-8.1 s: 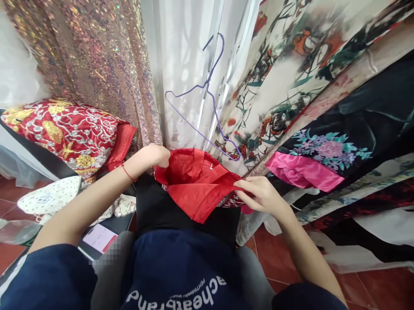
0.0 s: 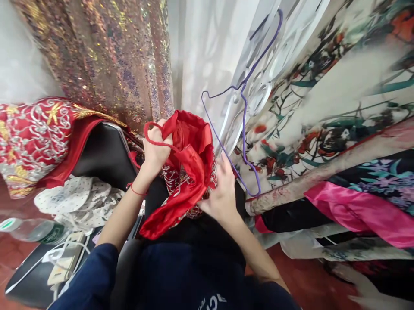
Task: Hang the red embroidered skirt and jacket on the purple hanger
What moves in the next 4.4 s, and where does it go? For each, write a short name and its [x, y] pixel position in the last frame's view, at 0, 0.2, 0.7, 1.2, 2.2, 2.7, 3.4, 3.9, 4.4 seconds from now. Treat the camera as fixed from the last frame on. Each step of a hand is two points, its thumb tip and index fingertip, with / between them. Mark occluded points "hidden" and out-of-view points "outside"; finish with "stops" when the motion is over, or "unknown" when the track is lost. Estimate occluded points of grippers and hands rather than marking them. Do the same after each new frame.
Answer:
red embroidered skirt: [184, 172] [189, 164] [203, 169] [216, 168] [240, 159] [216, 158] [217, 158] [218, 148] [217, 150]
left hand: [169, 131]/[172, 134] [182, 117]/[182, 122] [194, 122]/[193, 123] [205, 109]/[207, 115] [197, 143]/[194, 146] [182, 141]/[178, 138] [172, 119]/[168, 125] [159, 102]/[157, 109] [160, 116]/[156, 112]
right hand: [194, 192]/[193, 167] [194, 200]/[174, 192] [230, 219]/[225, 207] [276, 200]/[261, 199] [306, 129]/[293, 129] [253, 128]/[251, 134] [250, 130]/[257, 141] [255, 131]/[262, 141] [258, 132]/[260, 142]

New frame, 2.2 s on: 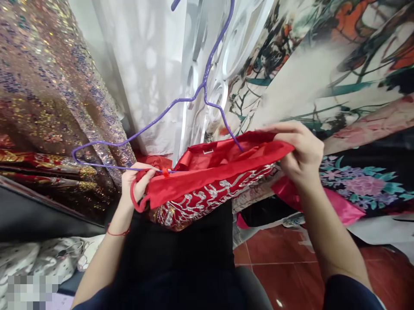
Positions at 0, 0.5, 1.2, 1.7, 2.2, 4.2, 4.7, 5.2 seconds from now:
red embroidered skirt: [210, 185] [183, 185] [184, 183] [181, 181] [181, 181] [176, 157] [182, 184] [186, 183]
left hand: [154, 168]/[152, 171] [133, 167]/[128, 162] [111, 138]/[110, 146] [62, 128]/[65, 140] [79, 146]/[70, 140] unknown
right hand: [272, 143]/[260, 145] [218, 144]/[216, 151] [215, 150]/[225, 160] [220, 149]/[229, 157] [224, 149]/[228, 159] [220, 152]/[228, 159] [215, 153]/[221, 160] [210, 152]/[216, 158]

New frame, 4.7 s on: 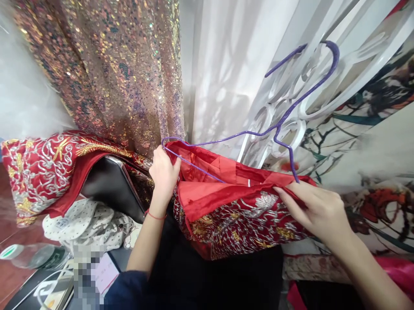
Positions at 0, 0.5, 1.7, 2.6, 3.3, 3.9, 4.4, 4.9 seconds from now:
red embroidered skirt: [230, 207] [233, 207] [244, 216] [241, 204] [237, 200] [227, 205] [219, 200] [214, 181]
purple wire hanger: [275, 132] [270, 132] [283, 134] [275, 132] [275, 132] [274, 131] [277, 132] [282, 138]
left hand: [181, 157]/[170, 150] [179, 170]/[182, 163] [175, 172]/[178, 165] [187, 191]/[182, 183] [174, 158]/[167, 148] [178, 140]/[181, 138] [193, 163]/[189, 146] [197, 143]/[185, 141]
right hand: [278, 188]/[284, 197] [271, 184]/[277, 193] [300, 202]/[309, 210] [291, 189]/[304, 200] [315, 163]/[310, 167] [203, 154]/[203, 159] [200, 142]/[203, 137] [202, 134]/[200, 132]

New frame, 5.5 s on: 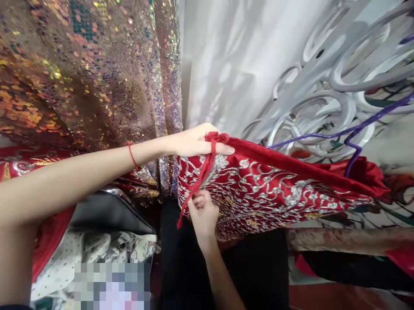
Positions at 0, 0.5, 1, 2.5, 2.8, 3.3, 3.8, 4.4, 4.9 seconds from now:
red embroidered skirt: [259, 185] [259, 189] [262, 187] [270, 191] [272, 190] [270, 189] [272, 190] [282, 192] [289, 194]
purple wire hanger: [349, 136] [348, 135] [349, 137] [360, 134] [360, 134] [358, 134] [358, 133] [365, 136] [369, 134]
left hand: [236, 154]/[209, 153] [233, 152]/[211, 151] [235, 154]/[213, 153] [244, 154]/[219, 153] stops
right hand: [189, 194]/[194, 197] [192, 192]/[193, 199] [180, 199]/[181, 209] [193, 202]/[199, 200] [198, 197]/[199, 201] [200, 194]/[201, 197] [203, 197]/[202, 201] [208, 199]/[209, 208] [216, 203]/[212, 210]

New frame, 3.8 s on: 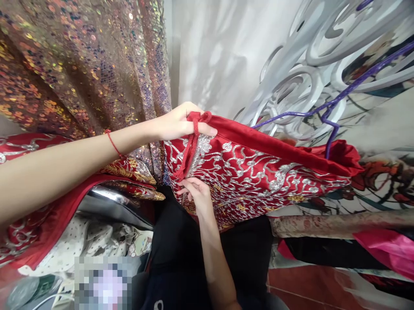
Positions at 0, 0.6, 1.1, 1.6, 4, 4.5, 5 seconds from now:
red embroidered skirt: [246, 172] [252, 173] [256, 173] [257, 174] [263, 198] [261, 196] [259, 200]
purple wire hanger: [323, 112] [327, 114] [332, 111] [339, 110] [342, 108] stops
left hand: [217, 134]/[196, 134] [218, 135]/[194, 131] [219, 133]/[195, 133] [221, 134]/[201, 136] [181, 179]/[185, 179] [170, 188]/[176, 188] [183, 170]/[181, 175]
right hand: [183, 180]/[184, 185] [187, 181]/[188, 191] [190, 183]/[187, 190] [192, 175]/[188, 181] [185, 159]/[177, 170] [184, 160]/[183, 172] [184, 166]/[178, 183]

